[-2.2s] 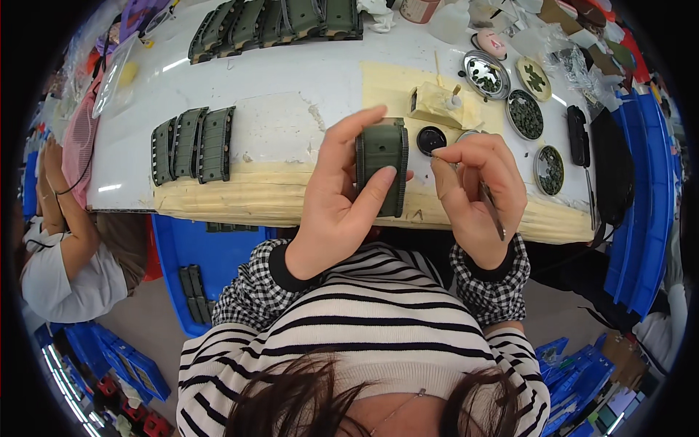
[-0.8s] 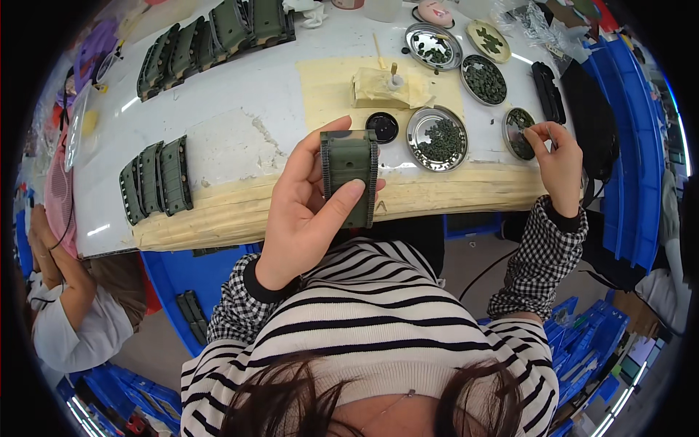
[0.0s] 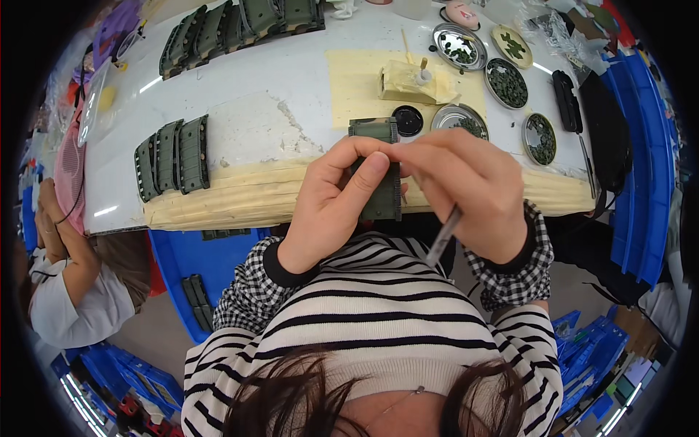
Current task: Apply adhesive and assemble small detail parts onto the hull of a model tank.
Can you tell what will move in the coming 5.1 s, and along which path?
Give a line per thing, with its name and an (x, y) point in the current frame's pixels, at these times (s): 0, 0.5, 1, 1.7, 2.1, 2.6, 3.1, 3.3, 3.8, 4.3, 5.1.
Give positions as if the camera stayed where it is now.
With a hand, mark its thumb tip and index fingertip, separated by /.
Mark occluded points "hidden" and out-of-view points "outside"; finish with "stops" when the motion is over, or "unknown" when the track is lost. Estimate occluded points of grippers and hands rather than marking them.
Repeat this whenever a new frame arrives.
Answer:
green camouflage model tank hull: (377, 172) (360, 175) (363, 175) (355, 176) (359, 175) (342, 155) (360, 176) (361, 179) (363, 183) (350, 148) (357, 160)
metal tweezers: (446, 232) (422, 230) (417, 238) (413, 206) (415, 216) (465, 181) (517, 142) (503, 133) (499, 135) (461, 109) (488, 142)
thin glue applicator stick: (424, 64) (424, 64) (424, 64) (424, 64) (424, 64) (424, 64) (435, 89) (425, 95) (421, 94) (432, 67) (416, 102)
left hand: (380, 158)/(397, 155) (356, 155)/(379, 160) (358, 156)/(372, 179) (370, 185)/(347, 107) (368, 187)/(351, 106) (341, 132)/(348, 95) (339, 134)/(387, 122) (343, 132)/(391, 123) (346, 138)/(389, 126) (324, 131)/(347, 96) (384, 177)/(361, 108)
right hand: (423, 167)/(409, 140) (396, 176)/(374, 143) (389, 183)/(381, 163) (389, 154)/(374, 127) (387, 158)/(369, 133) (457, 82)/(455, 50) (455, 83)/(452, 73) (445, 92)/(426, 85) (437, 93)/(421, 85) (451, 73)/(446, 63) (429, 97)/(416, 91)

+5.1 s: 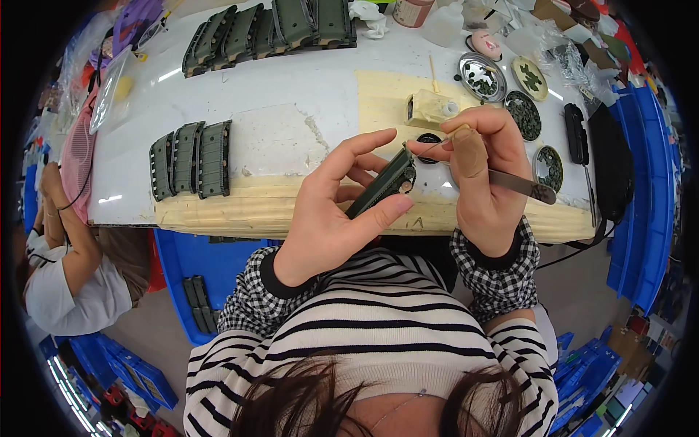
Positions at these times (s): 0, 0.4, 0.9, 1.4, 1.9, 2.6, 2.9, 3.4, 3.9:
green camouflage model tank hull: (384, 186) (329, 168) (241, 155) (243, 166) stops
green camouflage model tank hull: (294, 21) (294, 21) (294, 21) (294, 22) (225, 104) (385, 190) (405, 211) stops
metal tweezers: (508, 181) (519, 189) (531, 198) (542, 205) (524, 182) (524, 215) (462, 264) (489, 202) (487, 204)
thin glue applicator stick: (448, 139) (461, 101) (452, 97) stops
left hand: (407, 203)/(389, 134) (314, 150)/(324, 120) (263, 154)/(221, 125) outside (206, 81)/(246, 54) (382, 169)/(404, 167) (394, 172)/(410, 196) (385, 166)/(400, 202) (388, 170)/(402, 205)
right hand: (460, 135)/(447, 125) (470, 98)/(474, 91) (492, 127)/(502, 101) (597, 224)/(520, 142) (494, 168)/(489, 159) (483, 195)/(486, 178) (417, 238)/(424, 211) (448, 198)/(428, 190) (446, 199)/(427, 193)

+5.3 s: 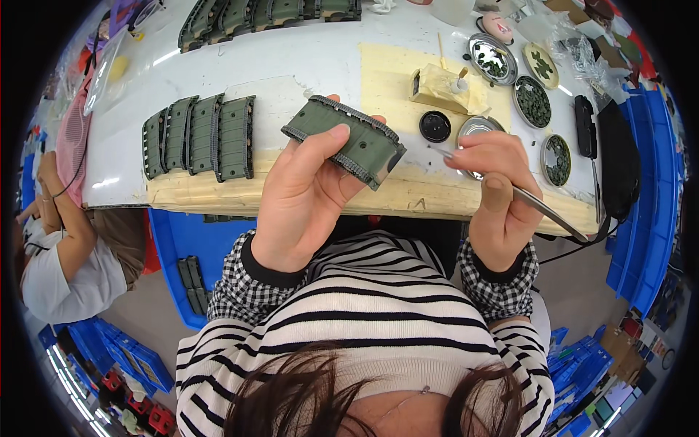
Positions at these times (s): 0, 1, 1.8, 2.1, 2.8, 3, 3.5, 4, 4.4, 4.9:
green camouflage model tank hull: (345, 140) (350, 145) (354, 151) (357, 149) (359, 148) (360, 148) (362, 148) (360, 147) (363, 148) (329, 111)
metal tweezers: (513, 192) (492, 192) (485, 218) (476, 240) (479, 256) (479, 258) (478, 256) (479, 242) (480, 243) (548, 197)
left hand: (335, 127)/(346, 103) (341, 132)/(359, 108) (341, 143)/(358, 107) (337, 147)/(362, 102) (338, 146)/(368, 96) (338, 146)/(371, 96) (346, 144)/(377, 100) (341, 145)/(371, 100) (339, 143)/(373, 99) (262, 98)/(334, 93)
right hand: (472, 165)/(458, 158) (445, 176)/(430, 163) (429, 201)/(430, 180) (422, 229)/(425, 197) (438, 232)/(428, 205) (440, 229)/(430, 205) (433, 235)/(427, 207) (420, 239)/(425, 200) (420, 240)/(427, 197) (566, 204)/(509, 156)

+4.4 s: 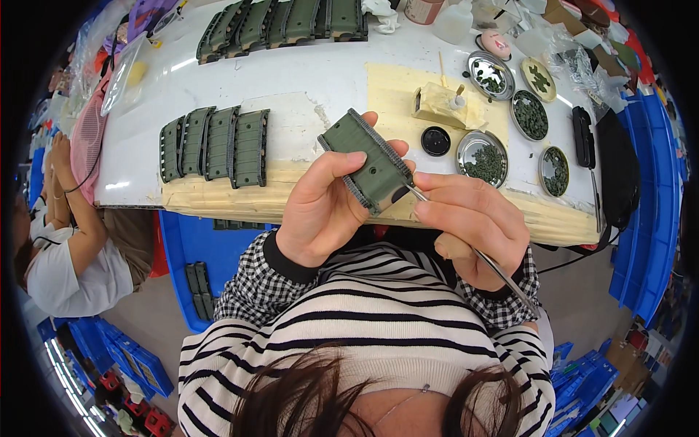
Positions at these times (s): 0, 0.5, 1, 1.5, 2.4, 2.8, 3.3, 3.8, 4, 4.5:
green camouflage model tank hull: (367, 161) (336, 127) (347, 120) (369, 156) (409, 182) (409, 184) (408, 183) (410, 184) stops
metal tweezers: (473, 246) (537, 201) (534, 199) (523, 169) (487, 221) (470, 230) (466, 232) (479, 222) (492, 202) (490, 198)
left hand: (345, 156)/(376, 116) (276, 113)/(341, 110) (288, 101)/(351, 102) (378, 157)/(364, 111) (396, 143)/(413, 170) (392, 145)/(414, 171) (391, 143)/(415, 172) (397, 151)/(420, 173) stops
right hand: (418, 244)/(424, 204) (554, 206)/(501, 166) (527, 185)/(498, 163) (503, 154)/(495, 149) (434, 225)/(438, 182) (420, 229)/(423, 182) (417, 224)/(419, 184) (429, 214)/(429, 181) (457, 192)/(441, 177) (469, 185)/(444, 171)

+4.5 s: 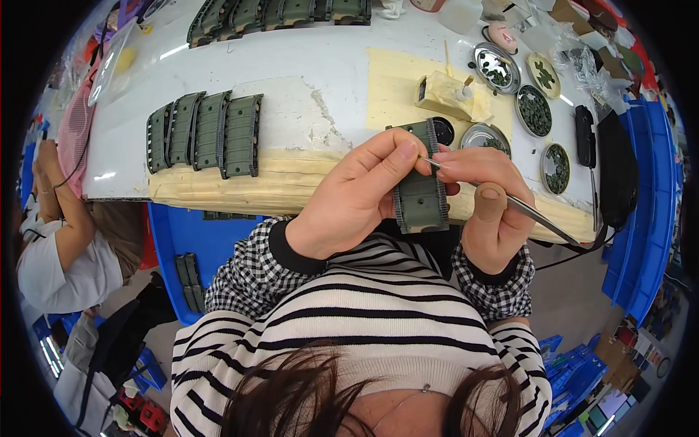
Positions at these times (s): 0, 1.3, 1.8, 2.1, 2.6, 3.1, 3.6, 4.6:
green camouflage model tank hull: (418, 177) (374, 131) (374, 130) (374, 130) (378, 129) (380, 129) (367, 74) (437, 168)
metal tweezers: (500, 197) (486, 216) (484, 216) (474, 232) (463, 246) (469, 251) (524, 248) (513, 214)
left hand: (403, 137)/(423, 167) (348, 118)/(353, 83) unknown
right hand: (479, 182)/(452, 165) (444, 203)/(428, 185) (436, 200)/(425, 181) (419, 214)/(419, 188) (409, 234)/(416, 197) (414, 241)/(423, 197) (503, 256)/(489, 196) (432, 213)/(502, 181)

